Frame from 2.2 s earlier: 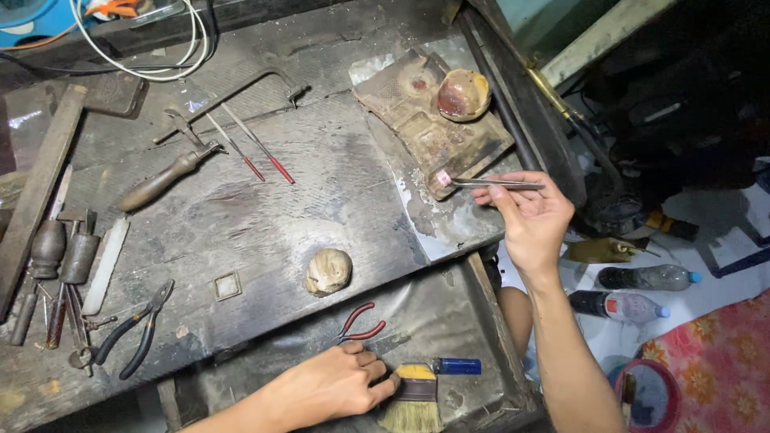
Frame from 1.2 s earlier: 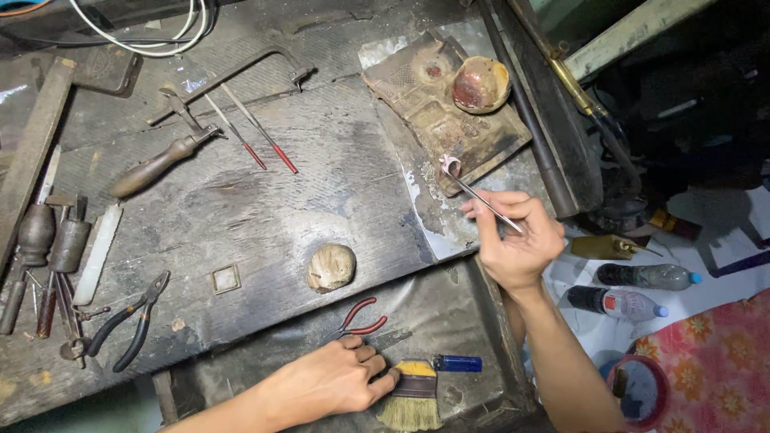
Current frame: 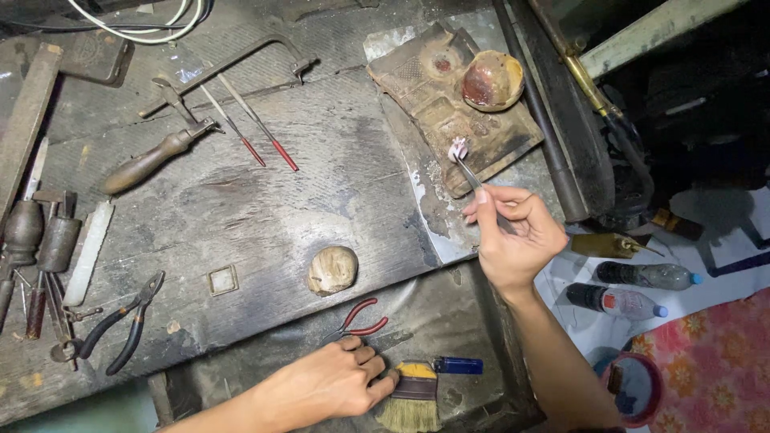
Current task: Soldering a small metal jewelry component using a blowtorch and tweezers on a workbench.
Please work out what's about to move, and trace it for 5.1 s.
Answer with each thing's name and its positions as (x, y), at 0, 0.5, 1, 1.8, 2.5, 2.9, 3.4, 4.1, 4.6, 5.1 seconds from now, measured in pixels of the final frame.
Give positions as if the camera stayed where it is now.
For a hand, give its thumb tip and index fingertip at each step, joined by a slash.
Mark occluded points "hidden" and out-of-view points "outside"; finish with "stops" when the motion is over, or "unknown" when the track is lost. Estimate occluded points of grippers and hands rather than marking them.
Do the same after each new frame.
small silver ring: (457, 149) (463, 151) (462, 153) (416, 200) (296, 301) (294, 305) (289, 294) (302, 280) (305, 277) (303, 291)
metal tweezers: (482, 192) (491, 188) (493, 189) (457, 229) (358, 311) (355, 315) (353, 325) (371, 335) (373, 334) (368, 318)
left hand: (375, 381)/(383, 377) (375, 380)/(380, 377) (374, 382)/(382, 377) (377, 380)/(384, 376) (386, 386)/(402, 377) (385, 384)/(408, 387) (384, 403)/(411, 397) (381, 413)/(405, 397) (383, 411)/(406, 396) (387, 406)/(415, 402)
right hand: (484, 190)/(501, 223) (491, 183)/(503, 203) (493, 184)/(519, 190) (464, 225)/(503, 230) (371, 313)/(420, 312) (370, 315)/(418, 318) (365, 324)/(418, 347) (364, 317)/(407, 369) (368, 321)/(413, 372) (376, 317)/(431, 352)

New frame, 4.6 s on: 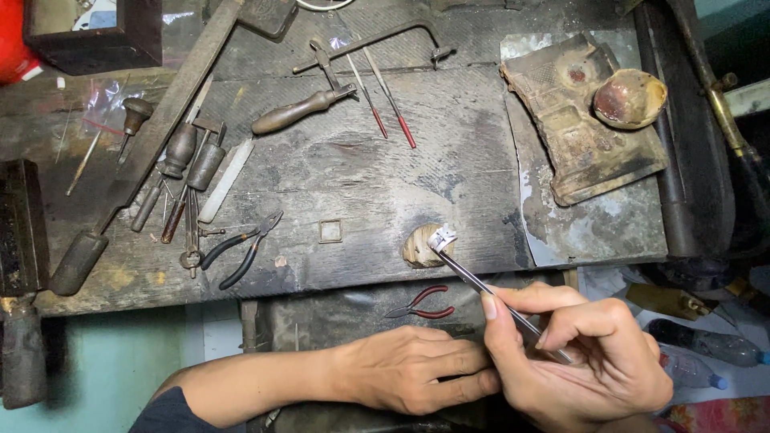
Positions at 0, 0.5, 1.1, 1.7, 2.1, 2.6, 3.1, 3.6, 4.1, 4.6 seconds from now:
small silver ring: (442, 238) (431, 251) (511, 184) (582, 158) (583, 158) (581, 163) (577, 180) stops
metal tweezers: (499, 303) (491, 289) (552, 228) (623, 180) (625, 176) (626, 178) (626, 189) (628, 190) (630, 191) (602, 228)
left hand: (471, 383)/(495, 376) (468, 382)/(505, 383) (465, 372)/(509, 385) (469, 377)/(514, 397) (475, 382)/(520, 397) (477, 383)/(522, 398) (478, 383)/(526, 401) (473, 378)/(527, 404) (471, 376)/(528, 408) (471, 364)/(532, 399)
right hand: (493, 292)/(541, 345) (497, 291)/(556, 332) (559, 230)/(602, 275) (617, 181)/(639, 177) (630, 182)/(645, 175) (628, 182)/(627, 173) (626, 184)/(622, 182) (627, 187)/(619, 183) (630, 194)/(630, 188) (605, 229)/(599, 223)

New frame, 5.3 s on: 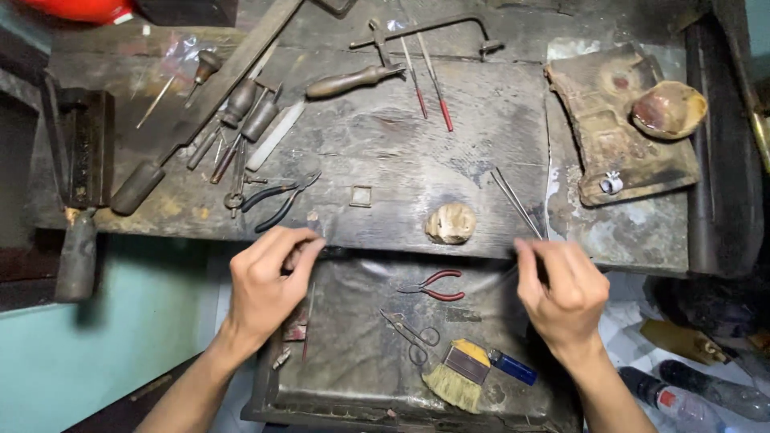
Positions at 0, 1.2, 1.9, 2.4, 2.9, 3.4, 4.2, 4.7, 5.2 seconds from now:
metal tweezers: (517, 204) (511, 203) (511, 203) (511, 203) (511, 203) (511, 203) (511, 203) (506, 198) (396, 253)
small metal scissors: (410, 334) (404, 329) (414, 270) (415, 269) (413, 270) (408, 269) (391, 313) (391, 328) (391, 328)
left hand: (326, 246)/(326, 243) (360, 253)/(363, 241) (389, 248)/(391, 237) (391, 249)/(390, 230) (388, 248)/(388, 221) (383, 246)/(392, 235) (337, 223)/(345, 212) (358, 263)/(359, 250) (337, 247)/(338, 240)
right hand: (519, 243)/(521, 250) (425, 345)/(412, 327) (389, 289)/(416, 272) (394, 285)/(425, 290) (389, 287)/(425, 292) (387, 285)/(419, 291) (406, 337)/(406, 319) (511, 215)/(525, 208) (409, 270)/(407, 264)

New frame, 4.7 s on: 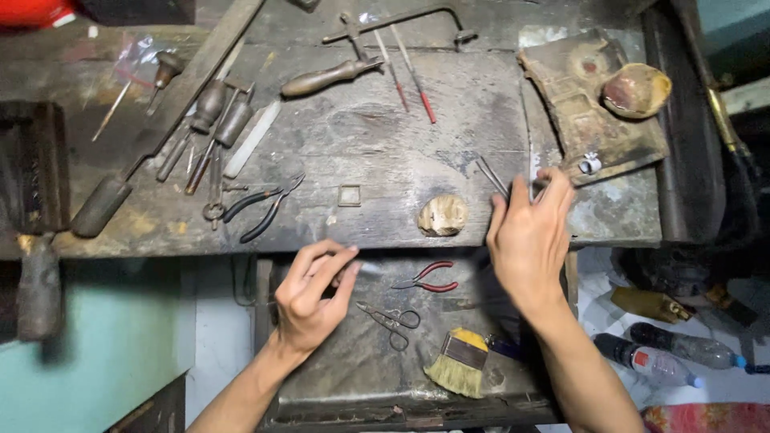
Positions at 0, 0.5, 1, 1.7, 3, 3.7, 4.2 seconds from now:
metal tweezers: (496, 180) (393, 247) (387, 242) (625, 198) (621, 191) stops
left hand: (353, 261)/(354, 246) (329, 246)/(330, 239) (329, 246)/(330, 241) (325, 242)/(326, 237) stops
right hand: (500, 197)/(512, 189) (405, 262)/(402, 256) (398, 252)/(395, 250) (628, 202)/(626, 202) (623, 189)/(627, 190) (620, 188)/(625, 186) (627, 188)/(631, 185)

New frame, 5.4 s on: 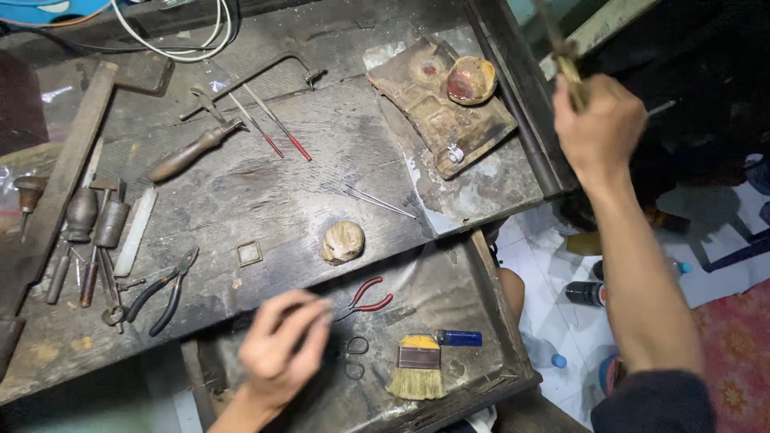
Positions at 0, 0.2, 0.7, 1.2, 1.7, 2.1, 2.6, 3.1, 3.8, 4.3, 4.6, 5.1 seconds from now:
brass blowtorch: (570, 75) (595, 161) (546, 199) (531, 196) (529, 216) (532, 232) (530, 234) (510, 240) (507, 248) (530, 248) (512, 246) (503, 253)
blue lighter: (460, 338) (460, 338) (504, 315) (561, 285) (638, 244) (574, 202) (512, 160) (487, 262) (445, 282) stops
left hand: (327, 317)/(324, 305) (483, 334)/(482, 276) (537, 250)/(551, 260) (529, 251)/(547, 260) (529, 275)/(513, 238) (537, 305)/(532, 267) (537, 306)/(532, 272) (528, 308)/(516, 277) (528, 321)/(497, 272) (451, 312)/(438, 249) (402, 299)/(440, 287) (390, 301)/(415, 298)
right hand: (562, 81)/(578, 109) (579, 184)/(588, 197) (463, 361)/(464, 349) (474, 356)/(460, 341) (623, 254)/(617, 224) (510, 157)/(516, 144) (499, 145)/(495, 125) (483, 270)/(482, 259) (507, 301)/(509, 278) (538, 295)/(562, 276) (526, 293)/(536, 286) (519, 297)/(530, 293)

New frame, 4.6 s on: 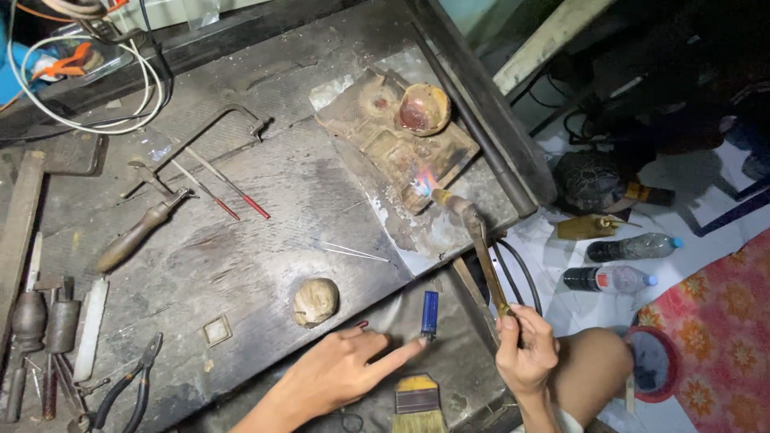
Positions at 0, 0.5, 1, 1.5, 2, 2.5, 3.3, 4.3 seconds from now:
left hand: (378, 351)/(415, 335) (368, 352)/(393, 345) (369, 355)/(392, 347) (369, 356)/(391, 350) (369, 355)/(387, 351) (369, 357)/(388, 345) (370, 349)/(394, 339) (366, 344)/(395, 332)

